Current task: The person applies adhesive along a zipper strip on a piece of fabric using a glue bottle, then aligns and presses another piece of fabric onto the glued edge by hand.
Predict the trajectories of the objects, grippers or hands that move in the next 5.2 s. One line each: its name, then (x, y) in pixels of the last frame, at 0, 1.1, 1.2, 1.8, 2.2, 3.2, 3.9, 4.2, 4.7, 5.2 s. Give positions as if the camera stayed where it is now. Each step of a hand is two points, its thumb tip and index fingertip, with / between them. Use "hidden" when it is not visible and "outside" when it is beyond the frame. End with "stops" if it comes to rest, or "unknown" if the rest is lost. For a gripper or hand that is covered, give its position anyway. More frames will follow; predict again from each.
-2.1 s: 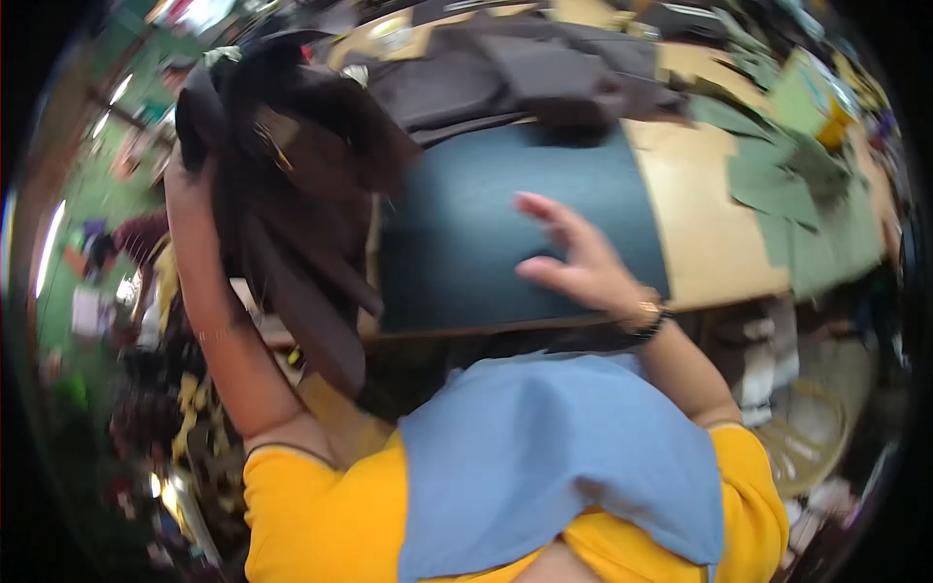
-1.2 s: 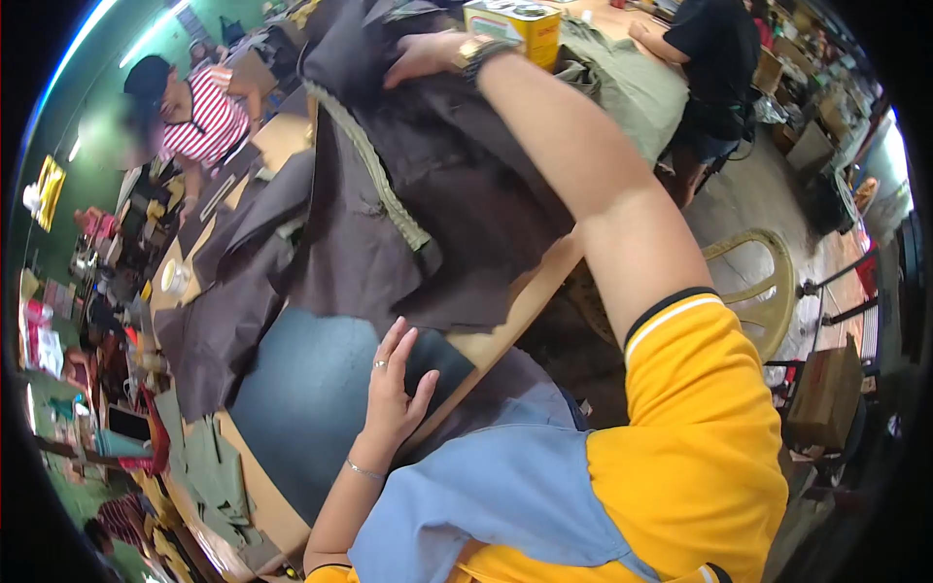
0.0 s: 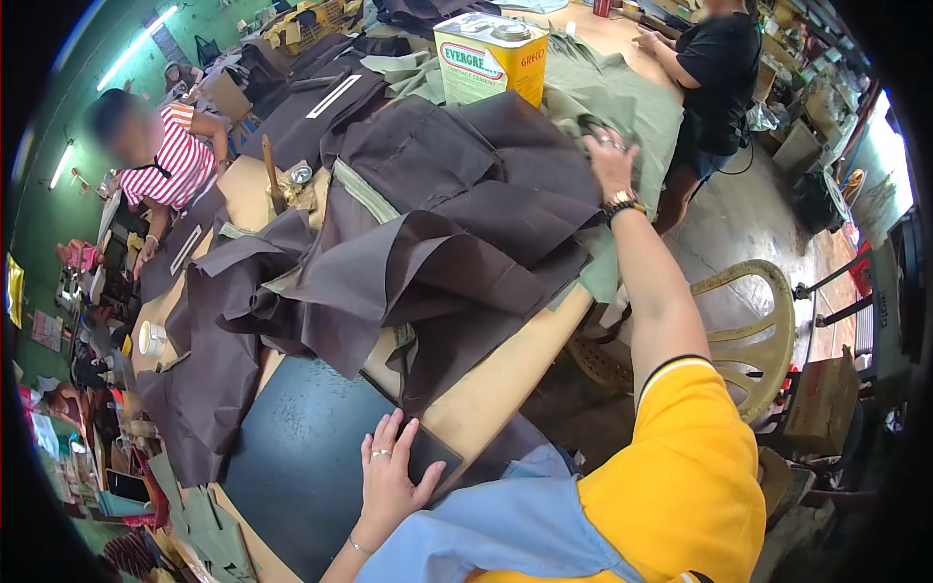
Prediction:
bundle of green fabric pieces: (590, 124) (194, 567) (208, 576) (220, 533) (202, 541) stops
brown fabric panel with green zipper: hidden hidden hidden (243, 282) (243, 282) (243, 282) (243, 282) (244, 273) (309, 419) (290, 403)
left hand: (441, 467)/(411, 423) (388, 502)/(267, 438) (325, 502)/(253, 459) (202, 547)/(177, 548) (215, 538)/(197, 543) unknown
right hand: (588, 152)/(584, 141) (230, 480)/(185, 450) (223, 514)/(179, 497) (265, 522)/(220, 510) (350, 369)/(351, 334) (418, 349)/(426, 331) (300, 290)/(296, 246) (218, 270)/(219, 228) (345, 566)/(342, 556) (282, 421)/(304, 403)

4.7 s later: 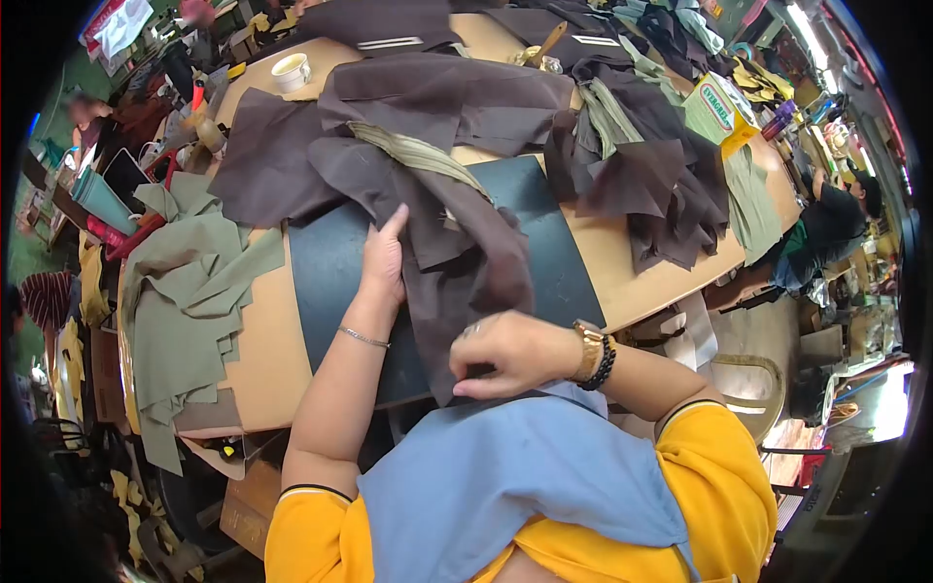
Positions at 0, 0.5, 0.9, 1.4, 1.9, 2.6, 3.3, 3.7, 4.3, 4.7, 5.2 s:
brown fabric panel with green zipper: (437, 233) (432, 207) (460, 181) (651, 100) (652, 125) (652, 125) hidden hidden hidden hidden hidden
brown fabric panel with green zipper: (274, 163) (274, 163) (274, 163) (274, 163) (274, 163) (596, 42) (658, 115) (658, 115) hidden hidden hidden
brown fabric panel with green zipper: (445, 99) (445, 99) (445, 99) (445, 99) (445, 99) (445, 99) (445, 99) (435, 91) (649, 104) (651, 139) (651, 139)
brown fabric panel with green zipper: hidden hidden hidden hidden hidden (441, 47) (441, 47) (441, 47) (441, 47) (443, 97) (439, 110)
left hand: (398, 200)/(401, 192) (408, 224)/(396, 200) (423, 208)/(409, 195) (484, 246)/(475, 210) (488, 258)/(487, 232) (490, 265)/(494, 241) (491, 267)/(495, 248) (492, 265)/(496, 248) (495, 272)/(499, 254) (486, 258)/(501, 248) (491, 273)/(507, 273)
right hand: (462, 378)/(470, 363) (493, 199)/(504, 204) (500, 170)/(515, 162) (691, 133)/(715, 115) (403, 161)/(415, 125) (719, 29)/(719, 27) (523, 82)/(537, 44) (463, 56)/(473, 50) (696, 131)/(705, 119) (519, 106)/(529, 91) (462, 144)/(460, 136)

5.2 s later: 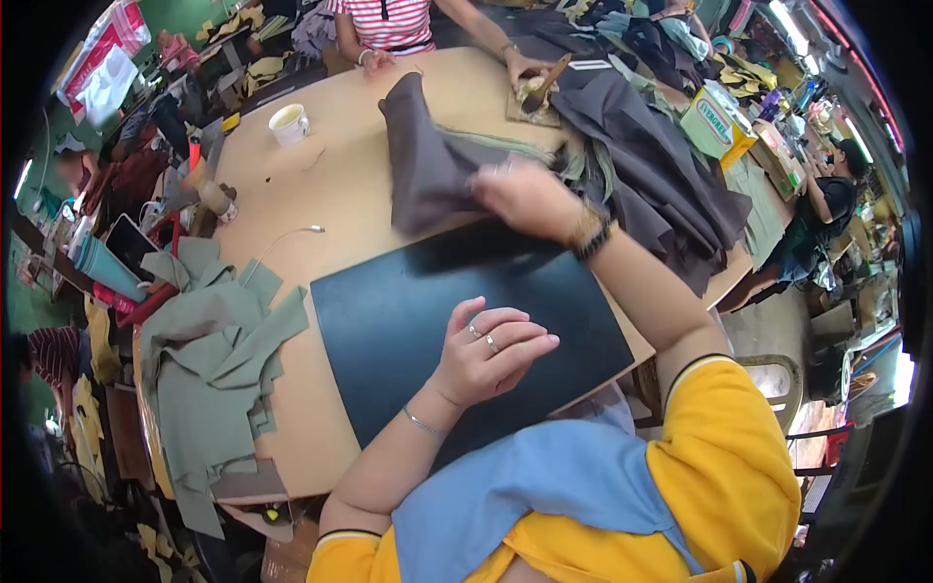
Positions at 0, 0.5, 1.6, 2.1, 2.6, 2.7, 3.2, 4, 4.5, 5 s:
brown fabric panel with green zipper: (452, 163) (446, 321) (464, 330) (470, 341) (353, 114) (410, 206) (460, 285) (454, 274) stops
left hand: (531, 337)/(548, 337) (487, 435)/(487, 409) (384, 345)/(383, 327) (372, 363)/(371, 346) (227, 281)/(243, 249) (290, 343)/(309, 314) (524, 361)/(529, 338) (522, 330)/(519, 319) (521, 328)/(515, 324) (514, 328)/(508, 324)
right hand: (483, 202)/(480, 193) (530, 374)/(534, 357) (568, 297)/(558, 277) (593, 271)/(583, 263) (636, 176)/(644, 170) (595, 249)/(596, 245) (545, 334)/(544, 322) (540, 322)/(541, 315) (540, 325)/(539, 319) (548, 315)/(547, 305)

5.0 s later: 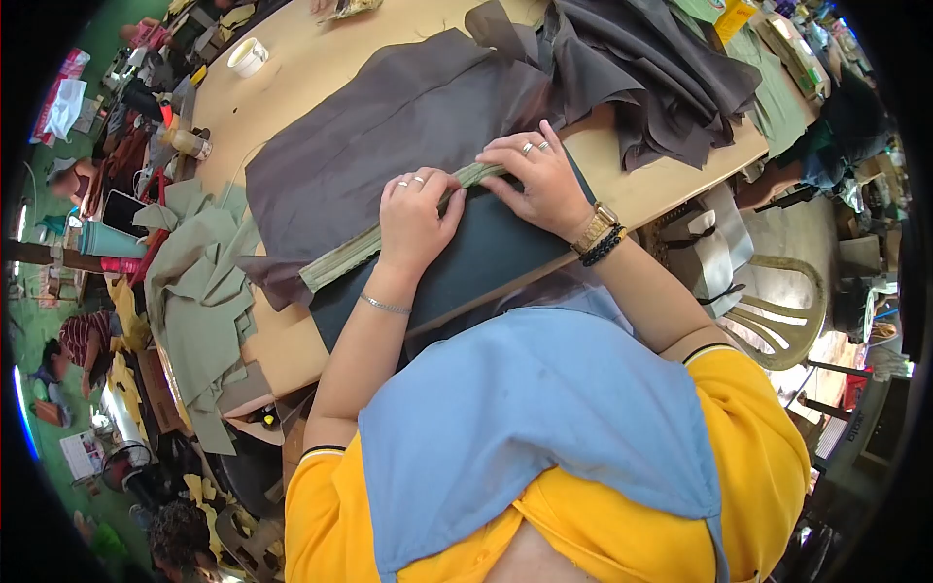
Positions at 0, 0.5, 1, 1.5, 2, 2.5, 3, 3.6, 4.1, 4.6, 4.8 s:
left hand: (458, 191)/(451, 187) (462, 194)/(454, 192) (466, 200)/(458, 192) (466, 200)/(458, 192) (466, 199)/(460, 188) (477, 220)/(470, 193) (367, 289)/(327, 246) (368, 290)/(315, 240) (335, 199)/(365, 195) (334, 232)/(370, 234) (332, 231)/(374, 239)
right hand: (493, 173)/(489, 163) (499, 162)/(496, 155) (479, 165)/(484, 162) (493, 172)/(488, 166) (507, 187)/(508, 180) (515, 223)/(509, 168) (544, 167)/(534, 147) (540, 134)/(535, 124) (410, 251)/(367, 202) (407, 307)/(359, 233) (413, 302)/(365, 224)

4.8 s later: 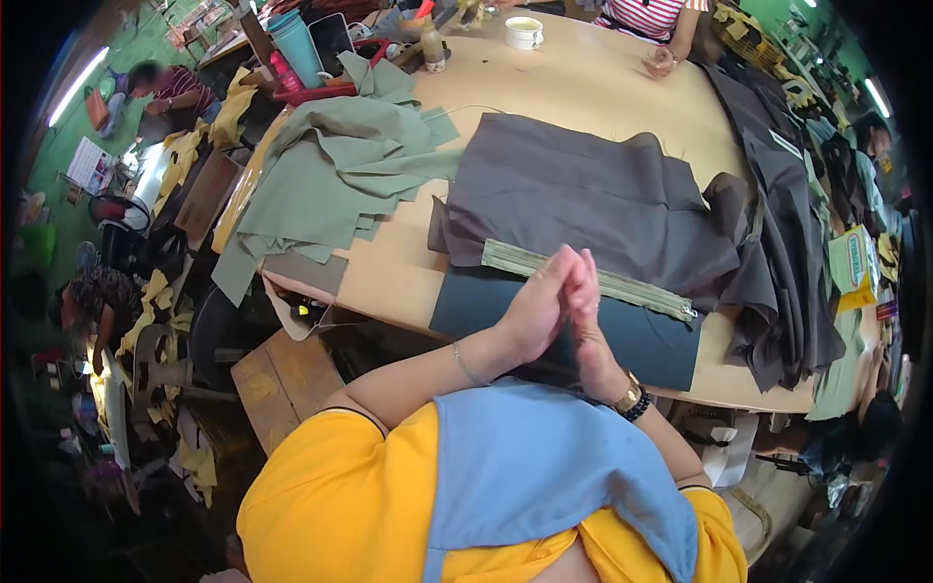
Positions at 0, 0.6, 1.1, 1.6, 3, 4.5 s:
single green fabric panel: (345, 143) (336, 149) (336, 128) (239, 37) (600, 405) (601, 346)
left hand: (563, 246)/(583, 278) (340, 131)/(301, 134) (236, 74)/(252, 68) unknown
right hand: (593, 347)/(575, 259) (622, 334)/(605, 325) (617, 328)/(609, 323) (626, 320)/(617, 308) (705, 394)/(706, 393) (621, 297)/(628, 295)

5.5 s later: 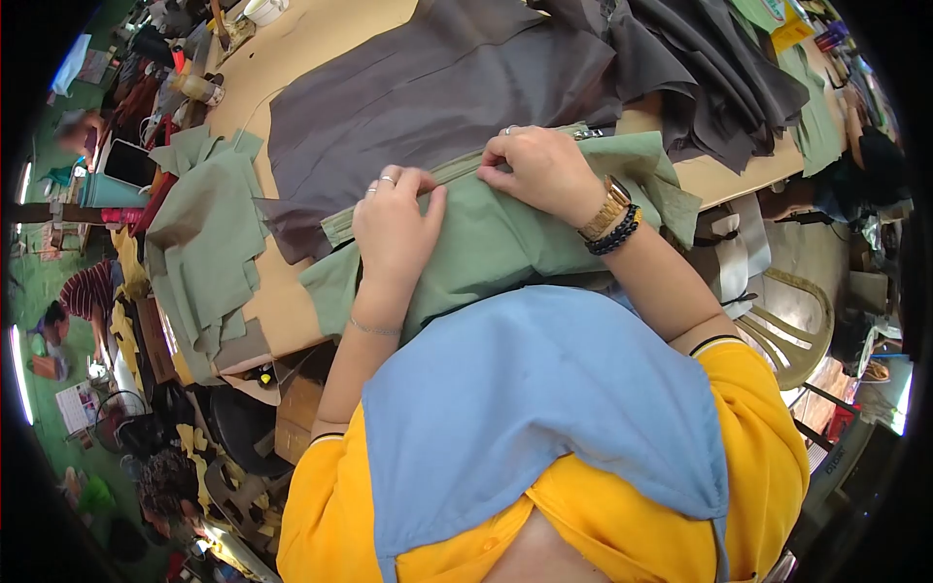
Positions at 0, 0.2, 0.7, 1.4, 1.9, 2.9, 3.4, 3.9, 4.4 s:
single green fabric panel: (488, 236) (497, 232) (508, 227) (516, 229) (530, 221) (548, 213) stops
left hand: (444, 192)/(426, 183) (484, 216)/(465, 178) (515, 246)/(482, 179) (531, 240)/(492, 174) (556, 238)/(519, 165) (571, 233)/(539, 155) stops
right hand: (484, 171)/(495, 166) (484, 170)/(496, 163) (533, 158)/(543, 152) (531, 154)/(540, 150) (568, 152)/(578, 147) (571, 152)/(579, 148) (594, 151)/(607, 148) (596, 141)/(597, 130) (551, 125)/(556, 111)

